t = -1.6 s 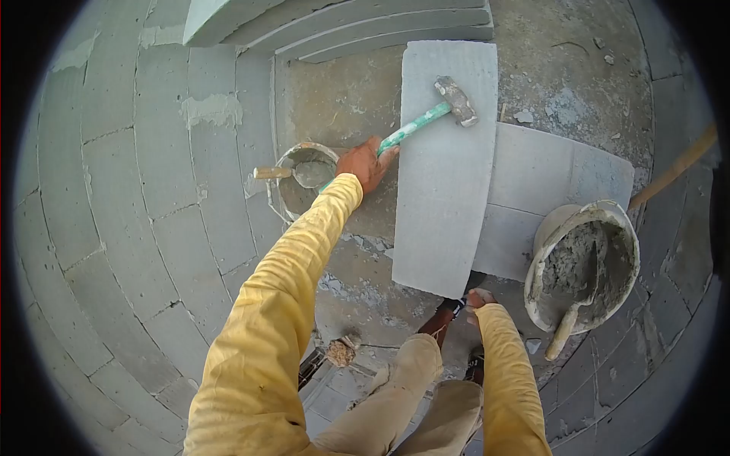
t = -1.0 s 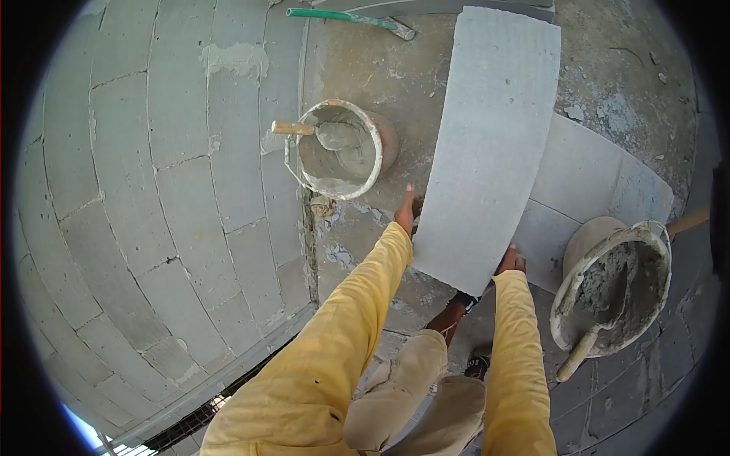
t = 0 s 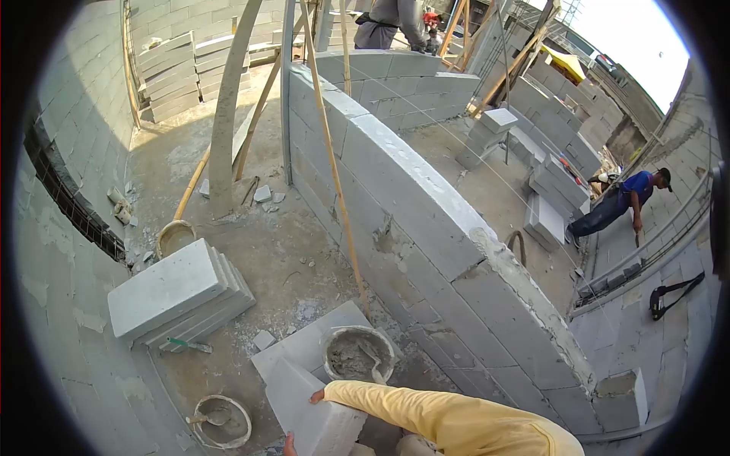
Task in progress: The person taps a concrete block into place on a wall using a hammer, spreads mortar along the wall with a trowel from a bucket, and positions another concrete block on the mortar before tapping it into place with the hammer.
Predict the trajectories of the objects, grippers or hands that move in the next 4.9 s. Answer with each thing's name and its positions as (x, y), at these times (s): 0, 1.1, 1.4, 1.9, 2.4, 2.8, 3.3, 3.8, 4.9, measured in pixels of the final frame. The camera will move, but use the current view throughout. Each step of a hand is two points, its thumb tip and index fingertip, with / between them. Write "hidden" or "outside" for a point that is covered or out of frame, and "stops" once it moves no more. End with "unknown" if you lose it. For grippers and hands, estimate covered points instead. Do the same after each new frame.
grey concrete block: (314, 413) (613, 233) (621, 233) (601, 269) (592, 287) (567, 293) (553, 311) (545, 316) (523, 322)
left hand: (283, 431)/(301, 423) (634, 300)/(637, 273) (654, 292)/(641, 276) (619, 298)/(591, 313) (597, 326)/(583, 338) (593, 321)/(569, 335) (581, 339)/(555, 349) (583, 345)/(558, 355) (472, 380)/(458, 381)

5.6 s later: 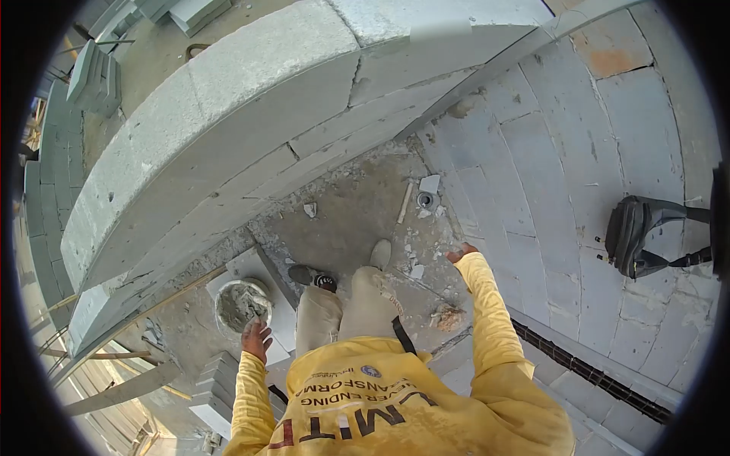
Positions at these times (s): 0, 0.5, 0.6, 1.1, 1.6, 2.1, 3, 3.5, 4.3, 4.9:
grey concrete block: (211, 142) (211, 142) (211, 142) (211, 142) (211, 142) (236, 141) (224, 139) (187, 158) (81, 245) (91, 247)
wooden-handled claw hammer: (406, 199) (406, 199) (406, 200) (402, 203) (426, 260) (552, 219) hidden hidden (71, 223) hidden

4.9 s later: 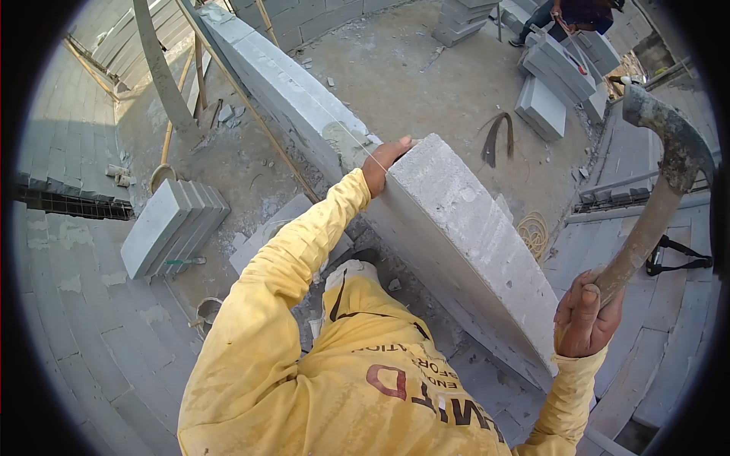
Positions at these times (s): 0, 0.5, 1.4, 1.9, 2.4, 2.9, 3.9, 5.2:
grey concrete block: (468, 239) (463, 231) (458, 225) (457, 226) (480, 241) (472, 272) (489, 277) (487, 276)
wooden-handled claw hammer: (648, 217) (619, 182) (488, 214) (496, 206) (601, 288) (630, 418) (546, 367) (566, 384)
left hand: (405, 138)/(423, 148) (408, 139)/(425, 150) (409, 139)/(424, 152) (412, 149)/(423, 145) (376, 132)/(410, 143) (382, 199)/(395, 170) (391, 209)/(399, 186) (394, 214)/(401, 201)
right hand: (585, 288)/(584, 274) (556, 254)/(556, 247) (523, 266)/(536, 250) (522, 271)/(534, 251) (563, 325)/(565, 322) (603, 424)/(593, 414) (524, 392)/(525, 404) (538, 394)/(525, 408)

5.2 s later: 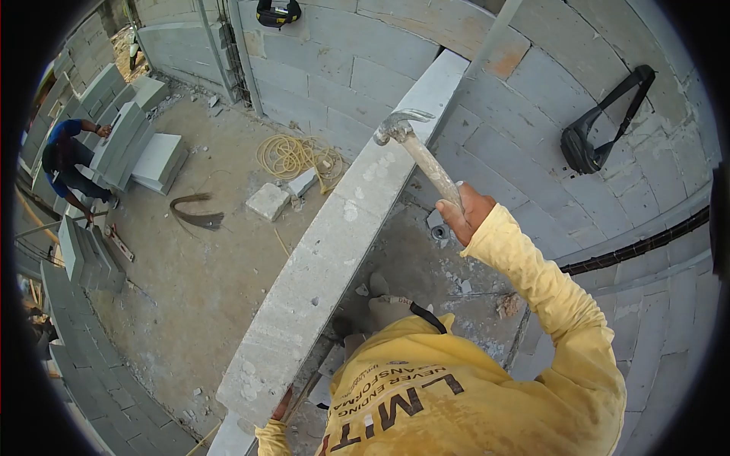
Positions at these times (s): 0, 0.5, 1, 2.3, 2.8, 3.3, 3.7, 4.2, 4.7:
grey concrete block: (319, 274) (319, 271) (311, 274) (287, 288) stops
wooden-handled claw hammer: (425, 163) (415, 179) (375, 231) (314, 262) stops
large white mortar bucket: (356, 394) (356, 394) (356, 394) (356, 394) (356, 394) (356, 397) (364, 403) (407, 407) (469, 377)
wooden-handled trowel: hidden hidden hidden (363, 382) (363, 382) (356, 388) (359, 390) (407, 376) (455, 344)
left hand: (293, 381)/(279, 369) (293, 382)/(282, 370) (294, 387)/(284, 376) (446, 376)/(453, 379) (444, 381)/(447, 384) (373, 404)/(381, 400) (372, 404)/(372, 403) (421, 405)/(419, 407) (468, 385)/(466, 388)
right hand: (440, 209)/(459, 210) (436, 217)/(451, 212) (419, 255)/(429, 242) (431, 356)/(407, 352) (394, 366)/(385, 359) (377, 381)/(363, 374) (376, 376)/(364, 370) (429, 367)/(418, 352) (480, 331)/(465, 319)

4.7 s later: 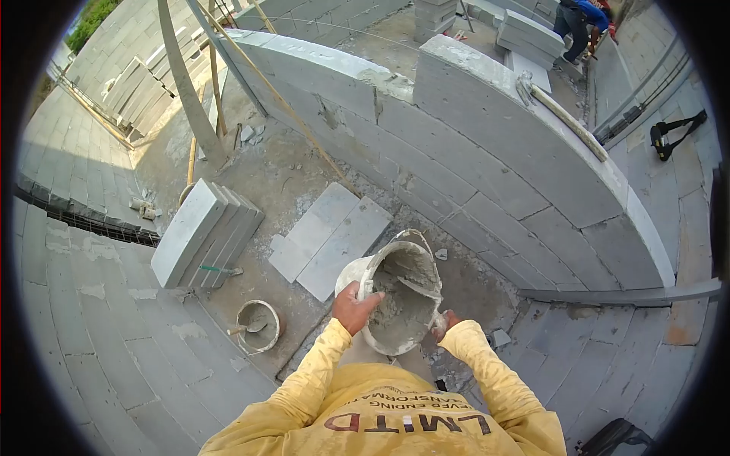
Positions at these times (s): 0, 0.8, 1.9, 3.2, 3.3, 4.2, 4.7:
large white mortar bucket: (394, 296) (321, 313) (196, 261) (180, 108) (181, 102) (207, 70) (201, 74)
wooden-handled trowel: (430, 294) (357, 280) (336, 72) (266, 57) (270, 51) (266, 61) (291, 73)
left hand: (380, 295)/(369, 297) (306, 314)/(302, 309) (169, 297)/(172, 296) (162, 126)/(164, 125) (163, 118)/(166, 118) (186, 84)/(189, 84) (183, 87)/(187, 86)
right hand: (433, 333)/(447, 319) (379, 320)/(392, 298) (323, 94)/(329, 99) (265, 66)/(265, 78) (266, 65)/(267, 75) (259, 82)/(267, 82) (285, 97)/(293, 91)

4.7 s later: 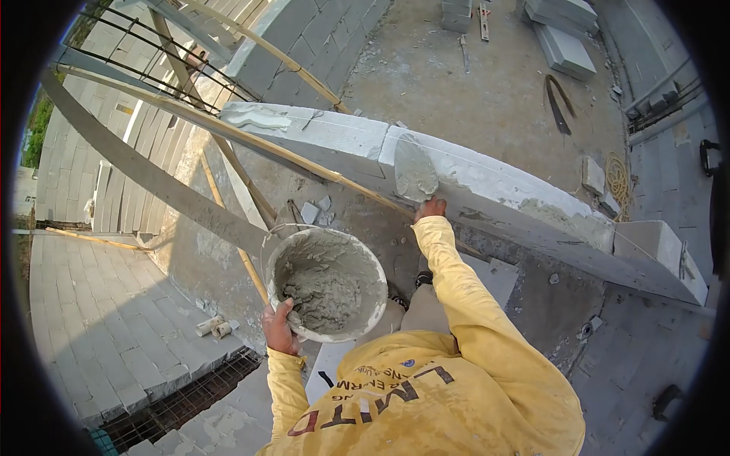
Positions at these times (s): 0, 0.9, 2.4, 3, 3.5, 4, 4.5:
large white mortar bucket: (326, 285) (324, 299) (302, 310) (302, 304) (303, 307) (309, 305) (315, 297)
wooden-handled trowel: (417, 177) (349, 291) (340, 131) (364, 125) (375, 165) (424, 165) (447, 151)
left hand: (288, 303)/(286, 291) (318, 316)/(310, 313) (281, 329)/(279, 325) (281, 325)/(278, 318) (282, 327)/(278, 321) (284, 323)/(281, 316) (286, 316)/(283, 305)
right hand: (420, 213)/(428, 201) (349, 291)/(357, 300) (362, 173)/(371, 152) (372, 170)/(390, 160) (379, 169)/(379, 182) (424, 187)/(430, 188) (444, 201)/(456, 191)

